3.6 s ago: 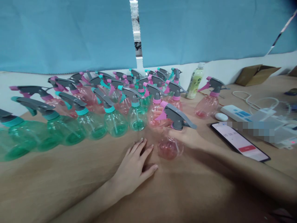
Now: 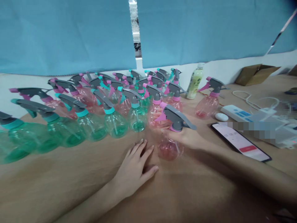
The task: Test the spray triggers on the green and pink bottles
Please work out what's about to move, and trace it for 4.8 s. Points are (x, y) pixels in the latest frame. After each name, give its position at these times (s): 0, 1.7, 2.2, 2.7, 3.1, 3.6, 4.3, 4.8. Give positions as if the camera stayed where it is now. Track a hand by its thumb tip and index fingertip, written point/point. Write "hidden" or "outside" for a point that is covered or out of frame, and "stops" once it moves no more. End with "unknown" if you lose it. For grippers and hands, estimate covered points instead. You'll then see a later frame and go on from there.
pink spray bottle: (172, 138) (173, 137) (175, 138) (177, 138) (179, 138) (204, 113) (190, 102) (190, 102)
right hand: (164, 130)/(158, 127) (167, 130)/(170, 133) unknown

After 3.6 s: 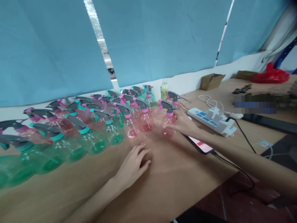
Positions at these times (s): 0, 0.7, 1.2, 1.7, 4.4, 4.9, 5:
pink spray bottle: (168, 121) (160, 112) stops
pink spray bottle: (175, 102) (175, 102) (175, 102) (174, 108) hidden (136, 155) (136, 154)
left hand: (147, 161)/(151, 153) (150, 151)/(154, 146) (151, 146)/(155, 141) (159, 139)/(162, 135) (123, 183)/(123, 161) (123, 180)/(124, 162) (124, 176)/(125, 162)
right hand: (166, 126)/(170, 115) (157, 115)/(162, 106) (164, 115)/(167, 107) (172, 103)/(174, 101) unknown

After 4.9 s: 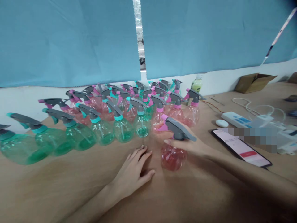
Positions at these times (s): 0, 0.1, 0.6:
left hand: (152, 171)/(153, 153) (153, 168)/(153, 153) (155, 164)/(156, 152)

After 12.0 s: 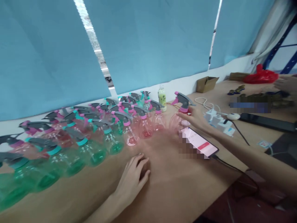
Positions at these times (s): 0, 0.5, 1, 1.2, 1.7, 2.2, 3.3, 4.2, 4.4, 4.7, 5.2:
pink spray bottle: (180, 116) (175, 115) (171, 114) (174, 115) stops
green spray bottle: hidden hidden hidden hidden outside outside outside (139, 162) (144, 158) (140, 158) (134, 159)
left hand: (147, 171)/(150, 161) (162, 157)/(165, 149) (162, 155)/(164, 148) (154, 157)/(157, 149) (88, 193)/(93, 180) outside outside (149, 173)/(138, 149) (152, 175)/(142, 149) (137, 180)/(132, 156) (135, 181)/(132, 161)

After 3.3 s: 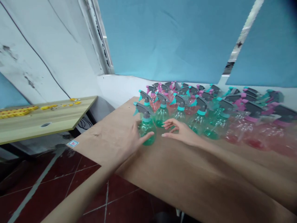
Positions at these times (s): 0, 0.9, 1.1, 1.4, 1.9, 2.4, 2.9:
green spray bottle: (147, 126) (294, 154) outside outside (296, 148) (288, 151) (291, 150)
left hand: (152, 133)/(144, 122) outside/(283, 141) outside/(283, 145) (250, 166)/(247, 142) (242, 166)/(239, 146) (242, 165)/(238, 147) (241, 166)/(236, 150)
right hand: (165, 136)/(164, 124) (275, 142)/(270, 125) (288, 144)/(280, 125) (287, 145)/(282, 126) (280, 143)/(282, 135) (272, 145)/(263, 121) (270, 142)/(265, 124)

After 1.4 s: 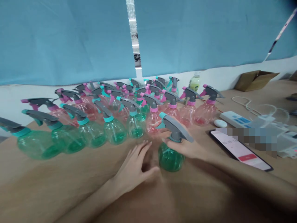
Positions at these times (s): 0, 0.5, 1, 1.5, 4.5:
green spray bottle: (172, 149) (166, 149) stops
left hand: (157, 169)/(154, 143) (155, 169)/(153, 148) (155, 169)/(153, 148) (154, 170)/(153, 151) unknown
right hand: (168, 142)/(159, 127) (163, 142)/(159, 137) (162, 144)/(151, 123) (159, 143)/(151, 127) (161, 143)/(149, 127)

